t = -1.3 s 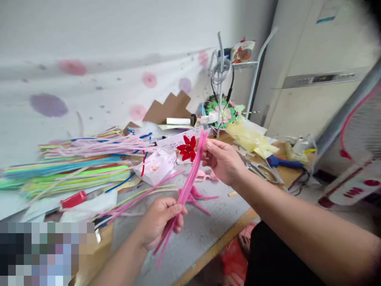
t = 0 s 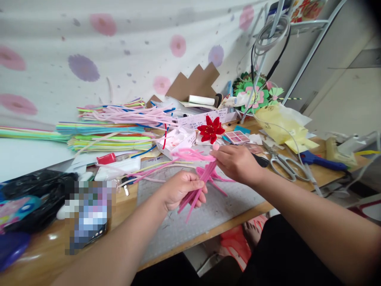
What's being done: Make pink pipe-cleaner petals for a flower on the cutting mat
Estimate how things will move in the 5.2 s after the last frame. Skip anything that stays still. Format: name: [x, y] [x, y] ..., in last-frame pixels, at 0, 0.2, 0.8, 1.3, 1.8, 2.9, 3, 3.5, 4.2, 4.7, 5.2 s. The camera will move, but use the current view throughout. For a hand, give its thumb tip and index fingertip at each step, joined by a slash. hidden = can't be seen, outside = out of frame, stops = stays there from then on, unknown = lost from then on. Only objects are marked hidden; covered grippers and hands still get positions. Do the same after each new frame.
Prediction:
bunch of pink pipe cleaners: [204, 178] [203, 176] [219, 166] [213, 167] [198, 195] [218, 200] [218, 200] [215, 188] [216, 195] stops
left hand: [206, 183]/[205, 191] [206, 182]/[205, 191] [171, 217]/[171, 226] [67, 222]/[77, 209] [189, 163]/[213, 185] [228, 200]/[234, 206] [225, 200]/[232, 205] [220, 197]/[226, 209] [225, 210]/[231, 233] [222, 207]/[223, 226] [214, 213]/[212, 234]
right hand: [215, 157]/[215, 160] [221, 156]/[216, 153] [232, 153]/[226, 150] [219, 154]/[215, 158] [205, 176]/[203, 178] [218, 167]/[207, 172] [219, 166]/[207, 170] [222, 165]/[210, 166] [221, 162]/[206, 162] [222, 162]/[207, 162] [221, 178]/[220, 179]

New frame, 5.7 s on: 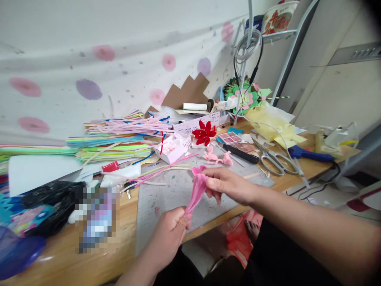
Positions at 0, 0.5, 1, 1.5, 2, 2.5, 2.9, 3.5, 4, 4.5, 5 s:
bunch of pink pipe cleaners: [196, 193] [198, 199] [201, 210] [203, 205] [203, 202] [205, 210] [209, 206] [202, 199] [205, 204] [195, 206] [193, 187]
left hand: [194, 212]/[189, 231] [204, 210]/[203, 230] [206, 216]/[204, 235] [205, 215]/[204, 235] [206, 217]/[205, 238] [209, 217]/[206, 236] [212, 218]/[210, 238] [204, 211]/[206, 230] [211, 218]/[217, 224] [208, 183]/[209, 194] [204, 172]/[203, 185]
right hand: [203, 182]/[197, 192] [199, 183]/[187, 174] [198, 175]/[188, 184] [198, 171]/[190, 183] [199, 176]/[197, 191] [203, 175]/[197, 192] [205, 167]/[202, 186] [197, 180]/[201, 184] [202, 173]/[210, 180] [198, 172]/[202, 176] [201, 168]/[204, 171]

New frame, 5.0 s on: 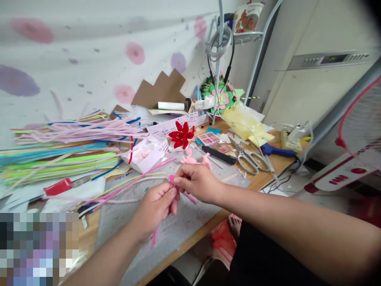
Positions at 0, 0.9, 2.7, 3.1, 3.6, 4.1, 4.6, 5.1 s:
bunch of pink pipe cleaners: [164, 208] [159, 203] [145, 185] [149, 185] [146, 182] [150, 178] stops
large silver scissors: [246, 156] hidden [180, 211] [183, 207] [198, 185] [179, 211] stops
left hand: [178, 187]/[177, 202] [166, 179]/[165, 185] [154, 177]/[154, 182] [156, 181]/[156, 189] [155, 180]/[155, 188] [152, 176]/[159, 182] [153, 176]/[154, 181] [156, 177]/[156, 182]
right hand: [174, 182]/[177, 186] [216, 154]/[214, 149] [193, 214]/[179, 217] [197, 210]/[183, 209] [205, 197]/[193, 197] [195, 218]/[180, 216] [190, 225]/[181, 226] [188, 219]/[179, 213]

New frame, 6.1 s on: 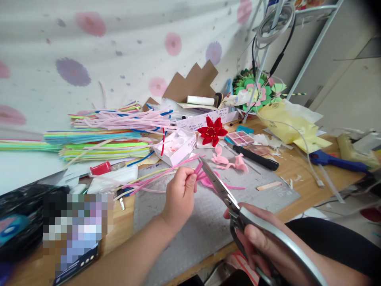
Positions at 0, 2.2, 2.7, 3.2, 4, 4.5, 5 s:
bunch of pink pipe cleaners: [196, 172] [195, 177] [178, 172] [184, 171] [191, 183] [209, 172] [208, 172]
large silver scissors: [239, 216] [259, 203] [276, 173] [284, 159] [289, 160] stops
left hand: [193, 175]/[195, 180] [196, 174]/[197, 185] [186, 162]/[186, 167] [193, 173]/[191, 186] unknown
right hand: [245, 226]/[232, 225] [253, 209]/[236, 205] unknown

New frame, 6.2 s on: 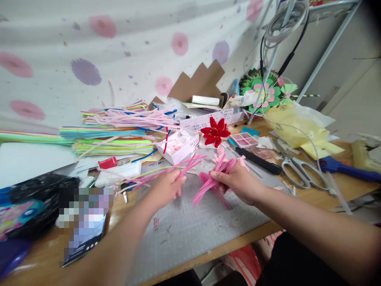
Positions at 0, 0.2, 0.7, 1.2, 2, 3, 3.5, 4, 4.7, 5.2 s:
bunch of pink pipe cleaners: [213, 180] [213, 185] [191, 188] [158, 197] stops
short pink pipe cleaner: hidden hidden hidden [195, 199] [188, 183] [190, 183] [192, 189] [195, 187] [199, 190] [181, 176]
left hand: [186, 178]/[182, 188] [177, 180]/[173, 180] [190, 198]/[182, 202] [183, 186]/[181, 191] [184, 175]/[184, 181] [186, 180]/[183, 185] [192, 188]/[188, 200] [194, 185]/[192, 198] [198, 191]/[193, 202] [182, 182]/[193, 180]
right hand: [209, 174]/[217, 184] [210, 178]/[219, 187] [193, 191]/[197, 189] [203, 192]/[208, 188] [188, 190]/[192, 198] [187, 195]/[194, 202] [197, 197]/[203, 207] [200, 185]/[198, 191] [204, 191]/[202, 194] [191, 189]/[196, 194]

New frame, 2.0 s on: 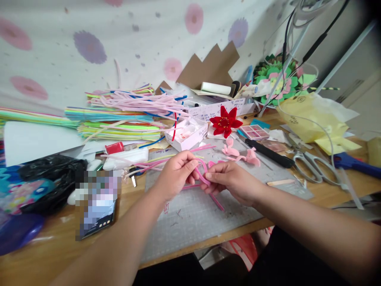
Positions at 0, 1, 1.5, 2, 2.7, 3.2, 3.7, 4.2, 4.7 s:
short pink pipe cleaner: [201, 168] [203, 169] [204, 175] [207, 173] [212, 176] [195, 161] [187, 160] [211, 177] [211, 175]
left hand: [198, 160]/[196, 167] [199, 165]/[196, 170] [206, 173]/[200, 185] [207, 171]/[204, 183] [211, 177]/[206, 188] [199, 166]/[207, 166] [198, 166]/[204, 169] [224, 197]/[214, 201] [218, 188]/[206, 198]
right hand: [203, 175]/[205, 183] [201, 180]/[207, 187] [209, 184]/[214, 193] [213, 171]/[210, 178] [217, 178]/[214, 181] [205, 174]/[208, 180] unknown

